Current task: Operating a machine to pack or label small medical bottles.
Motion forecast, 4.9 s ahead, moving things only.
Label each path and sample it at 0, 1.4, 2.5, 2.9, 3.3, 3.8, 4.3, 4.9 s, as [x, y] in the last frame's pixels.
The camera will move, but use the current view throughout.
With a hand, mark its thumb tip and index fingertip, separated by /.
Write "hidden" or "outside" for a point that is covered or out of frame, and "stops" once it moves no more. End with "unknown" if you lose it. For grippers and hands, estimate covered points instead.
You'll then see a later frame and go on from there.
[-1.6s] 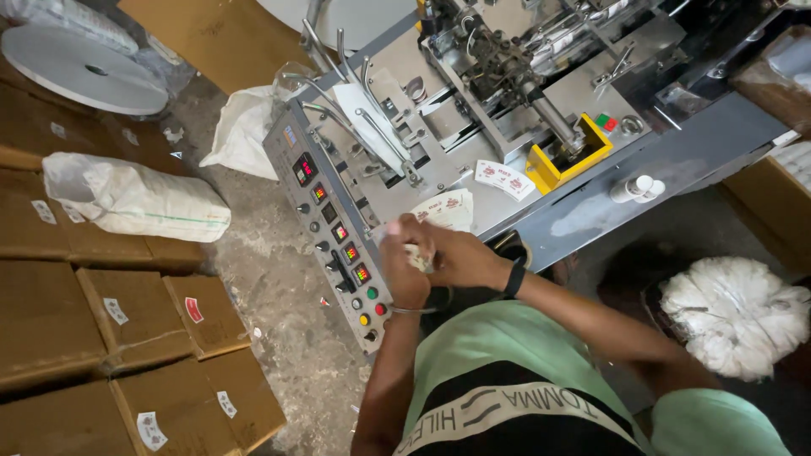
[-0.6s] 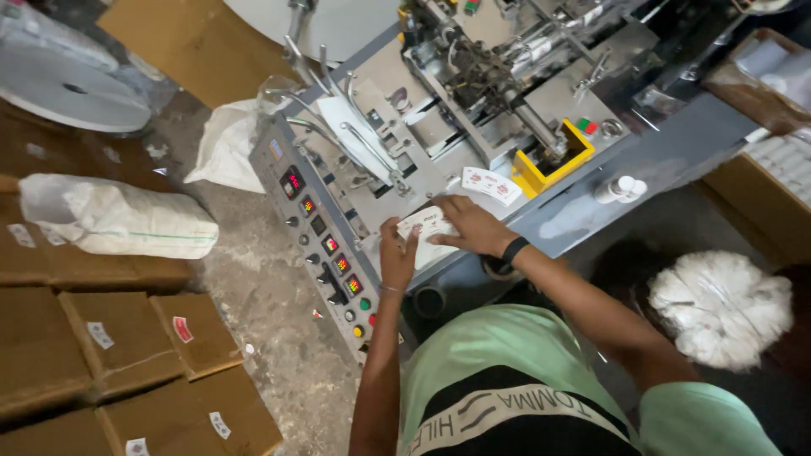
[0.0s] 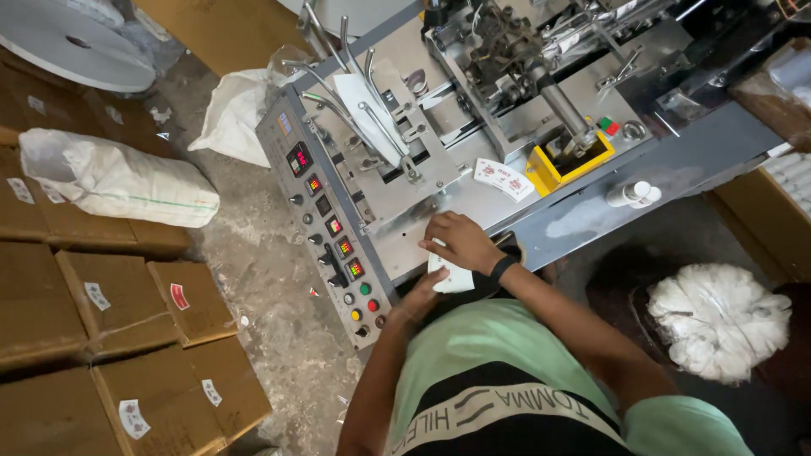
stack of fan-shaped paper cup blanks: [449, 271] [427, 247] [440, 246] [424, 246] [396, 249] [400, 259] [401, 257] [435, 248]
left hand: [449, 274]/[459, 269] [436, 270]/[410, 238] [447, 268]/[420, 220] [448, 263]/[400, 228] [440, 265]/[381, 236] [432, 268]/[378, 235] [425, 272]/[384, 232] [440, 267]/[418, 220]
right hand: [423, 247]/[432, 244] [439, 250]/[416, 205] [458, 265]/[450, 219] [446, 264]/[429, 220] [398, 258]/[392, 207] [371, 239]/[363, 195] [417, 286]/[387, 228] [458, 267]/[445, 216]

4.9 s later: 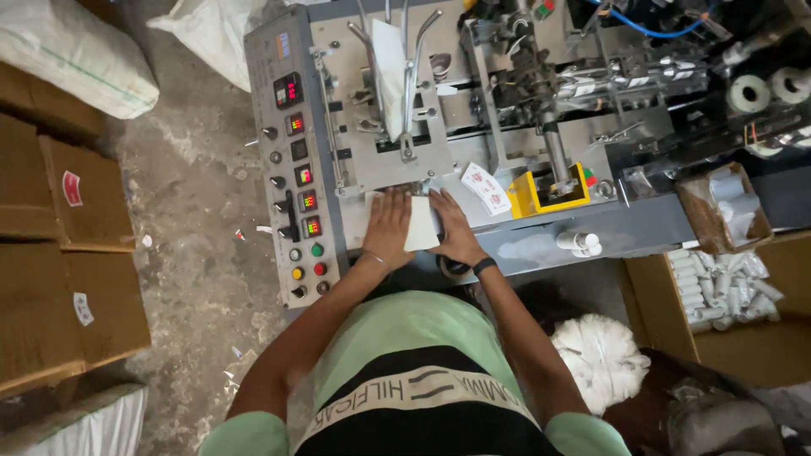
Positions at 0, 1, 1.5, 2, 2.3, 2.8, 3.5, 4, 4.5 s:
stack of fan-shaped paper cup blanks: [416, 223] [383, 223] [396, 224] [398, 226] [398, 224] [392, 224] [420, 225] stops
left hand: [411, 244]/[405, 191] [403, 251]/[362, 203] [402, 257]/[366, 206] [405, 256]/[368, 204] [407, 258]/[370, 205] [406, 257]/[369, 204] [411, 256]/[404, 198] [411, 255]/[410, 196] [415, 251]/[414, 193]
right hand: [428, 248]/[431, 195] [375, 220]/[375, 176] [387, 183]/[374, 137] [377, 177]/[384, 133] [409, 162]/[390, 111] [390, 242]/[390, 183] [425, 248]/[432, 191] stops

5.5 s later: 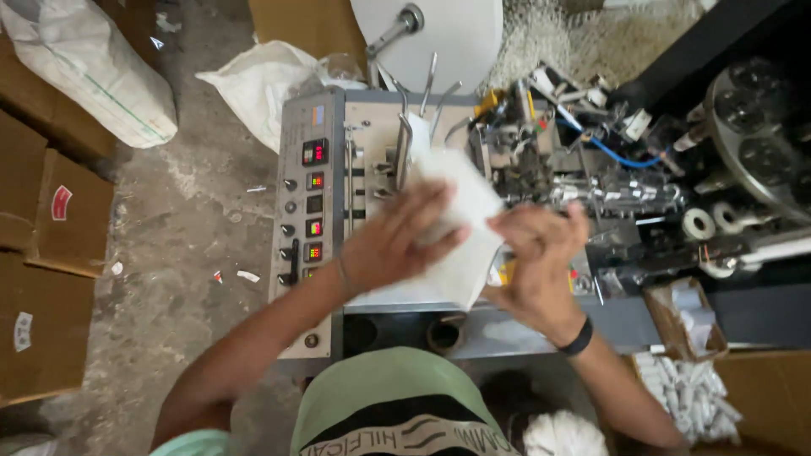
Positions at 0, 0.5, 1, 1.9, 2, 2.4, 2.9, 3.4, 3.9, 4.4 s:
stack of fan-shaped paper cup blanks: [454, 228] [427, 61] [419, 127] [431, 124] [433, 123] [426, 107] stops
left hand: [427, 241]/[461, 220] [373, 118]/[369, 91] [382, 108]/[394, 87] [393, 115]/[412, 91] [390, 119]/[413, 90] [390, 100]/[415, 67] [389, 127]/[387, 127] [409, 161]/[408, 148] [411, 174]/[412, 153] [417, 185]/[421, 176]
right hand: [472, 282]/[494, 224] [461, 98]/[447, 58] [440, 181]/[433, 154] [453, 165]/[449, 148] [449, 159]/[452, 148] [450, 141]/[452, 130] [447, 133]/[450, 115] [455, 237]/[460, 216] [502, 340]/[510, 326] [566, 360]/[571, 352]

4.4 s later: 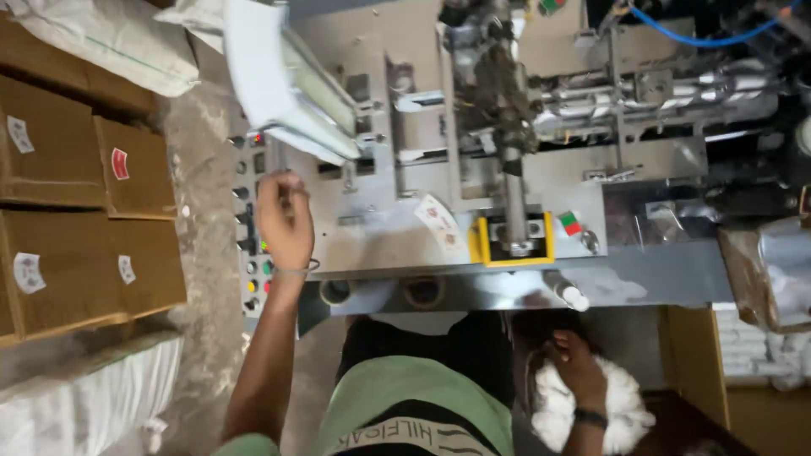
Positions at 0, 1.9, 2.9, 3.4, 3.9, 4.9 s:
long stack of nested white paper cups: hidden hidden outside outside [598, 424] [642, 433]
left hand: [300, 191]/[301, 181] [469, 335]/[461, 330] unknown
right hand: [551, 340]/[561, 329] [592, 328]/[596, 311] outside outside unknown

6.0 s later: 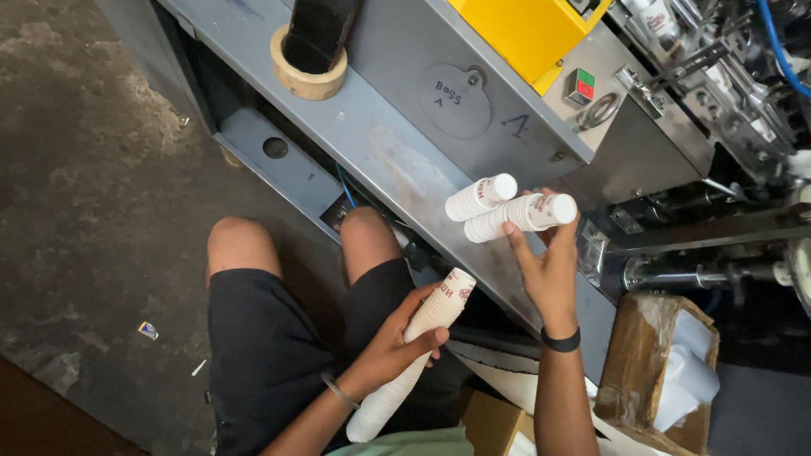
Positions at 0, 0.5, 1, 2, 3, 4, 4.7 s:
long stack of nested white paper cups: [412, 352] [415, 354] [420, 353] [414, 377] [416, 381] [458, 348] [452, 365]
short stack of white paper cups: hidden hidden hidden [550, 291] [540, 241] [559, 262] [559, 262]
short stack of white paper cups: hidden hidden hidden hidden hidden [552, 310] [545, 271]
left hand: [447, 333]/[446, 289] [448, 335]/[446, 291] [450, 336]/[449, 291] [433, 368]/[446, 355] [430, 395]/[432, 345] [450, 357]/[461, 330] [447, 378]/[451, 346]
right hand: [508, 227]/[546, 192] [521, 225]/[559, 187] [559, 235]/[615, 213] [483, 324]/[497, 288] [550, 257]/[608, 232] [520, 318]/[559, 287] [546, 279]/[598, 252]

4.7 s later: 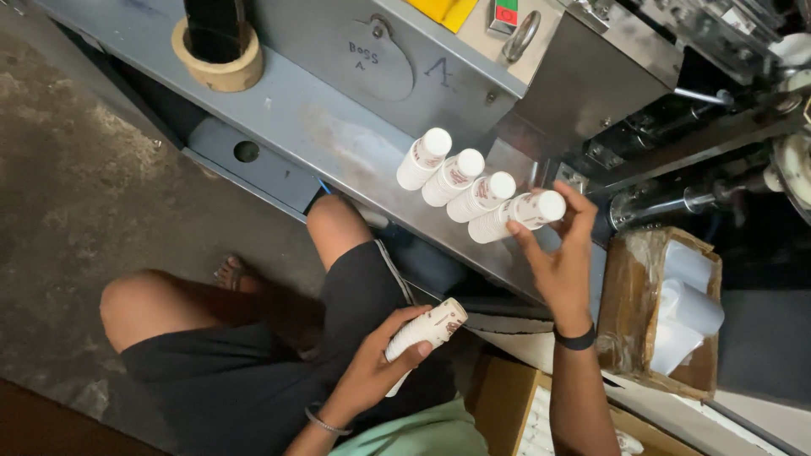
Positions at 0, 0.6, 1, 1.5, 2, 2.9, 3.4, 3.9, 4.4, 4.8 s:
long stack of nested white paper cups: [424, 334] [446, 322] [461, 320] [467, 314] [487, 305] [480, 321] [538, 145] [497, 110] stops
short stack of white paper cups: [514, 218] [507, 233] stops
short stack of white paper cups: hidden hidden [550, 302] [537, 271] [543, 269] [521, 248] stops
clear plastic sleeve bag: hidden hidden hidden hidden hidden hidden hidden [643, 211] [338, 271] [366, 245]
left hand: [428, 346]/[431, 314] [416, 307]/[439, 305] [450, 325]/[455, 314] [459, 316]/[457, 308] [478, 301]/[474, 293] [445, 300]/[469, 282] [432, 312]/[461, 326] [417, 309]/[424, 296] [346, 300]/[320, 266] [334, 307]/[336, 303]
right hand: [512, 227]/[559, 186] [462, 317]/[458, 289] [504, 315]/[538, 286] [514, 298]/[563, 273] [561, 274]/[591, 263] [483, 331]/[521, 293] [540, 155]/[581, 121] [662, 252]/[669, 250] [357, 288]/[365, 279] [404, 241]/[416, 234]

